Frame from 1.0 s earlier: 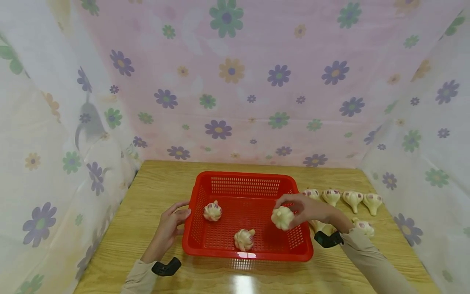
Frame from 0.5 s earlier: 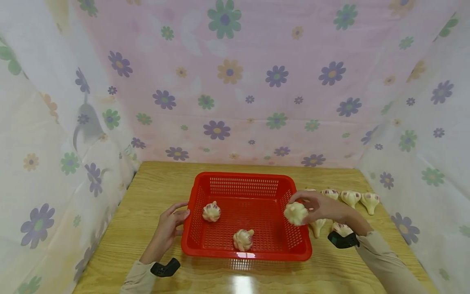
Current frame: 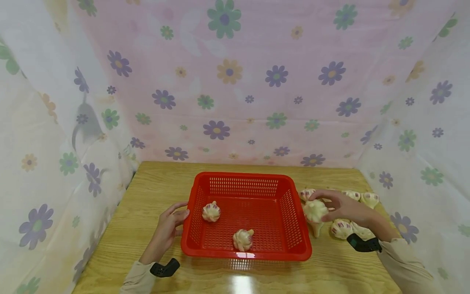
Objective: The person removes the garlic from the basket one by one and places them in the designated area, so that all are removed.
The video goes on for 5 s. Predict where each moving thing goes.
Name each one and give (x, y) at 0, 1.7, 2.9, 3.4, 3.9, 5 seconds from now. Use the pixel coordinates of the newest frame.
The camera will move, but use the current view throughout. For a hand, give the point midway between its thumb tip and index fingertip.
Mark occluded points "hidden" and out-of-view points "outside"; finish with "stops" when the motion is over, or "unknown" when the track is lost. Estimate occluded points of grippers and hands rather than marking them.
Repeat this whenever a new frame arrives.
white garlic bulb: (315, 212) (380, 219) (381, 227) stops
right hand: (322, 210) (386, 216) (383, 232) unknown

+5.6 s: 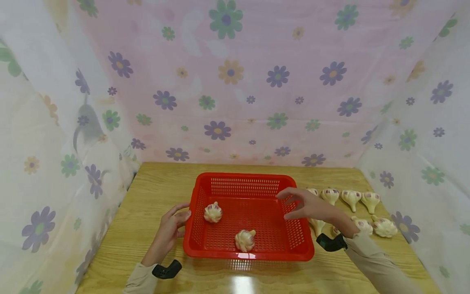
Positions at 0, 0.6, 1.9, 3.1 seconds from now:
white garlic bulb: (245, 240) (245, 240) (252, 234) (290, 220)
right hand: (288, 209) (263, 224) (255, 236) (297, 220)

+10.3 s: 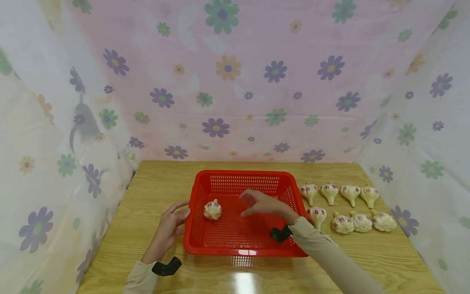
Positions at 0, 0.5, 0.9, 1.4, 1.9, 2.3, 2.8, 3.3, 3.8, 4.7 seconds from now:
purple-streaked garlic bulb: (212, 211) (212, 211) (212, 211) (213, 213) (220, 209) (235, 206) (256, 206) (280, 204) (294, 205) (321, 222)
right hand: (245, 209) (229, 208) (218, 212) (215, 217) (223, 213) (236, 210) (257, 209) (281, 207) (297, 207) (324, 223)

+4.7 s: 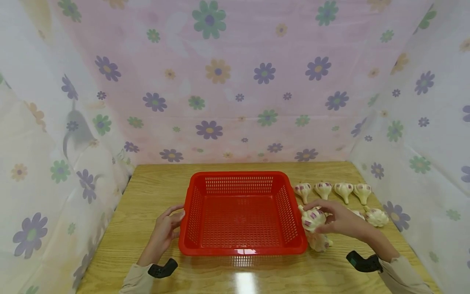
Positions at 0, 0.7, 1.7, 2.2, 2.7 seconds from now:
purple-streaked garlic bulb: (313, 219) (335, 227) (351, 239) (353, 245) (351, 246)
right hand: (316, 219) (339, 226) (353, 237) (356, 244) (355, 245)

